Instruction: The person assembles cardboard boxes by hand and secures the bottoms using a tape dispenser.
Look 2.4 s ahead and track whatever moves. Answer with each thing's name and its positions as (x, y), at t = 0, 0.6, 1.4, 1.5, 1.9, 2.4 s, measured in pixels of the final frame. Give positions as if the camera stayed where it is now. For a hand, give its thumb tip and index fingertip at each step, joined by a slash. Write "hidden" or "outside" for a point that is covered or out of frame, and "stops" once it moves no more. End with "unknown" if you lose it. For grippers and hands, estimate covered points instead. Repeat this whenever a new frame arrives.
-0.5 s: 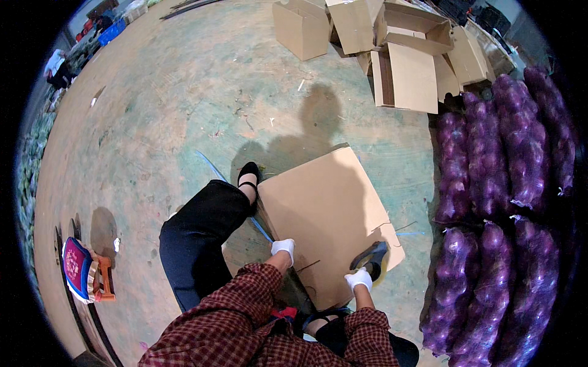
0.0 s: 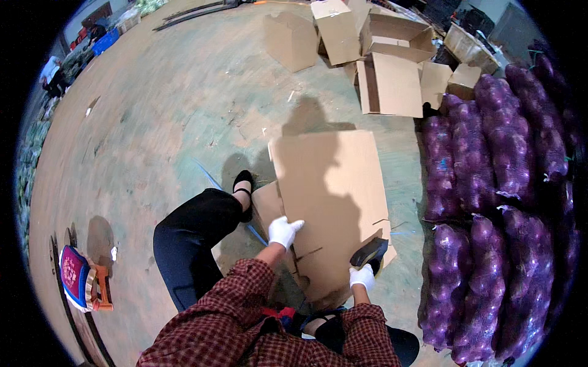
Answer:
brown cardboard box: (331, 209) (406, 200) (388, 227) (382, 234) (355, 217) (337, 216)
tape dispenser with tape roll: (370, 254) (353, 285) stops
left hand: (302, 223)/(294, 221) (362, 269)/(370, 254) (292, 277)/(291, 264) (287, 251)/(283, 248) (300, 165)/(288, 161) (293, 148)/(285, 137)
right hand: (350, 271)/(363, 270) (381, 232)/(403, 209) (411, 235)/(419, 229) (408, 237)/(420, 230) (430, 277)/(464, 267) (418, 243)/(432, 230)

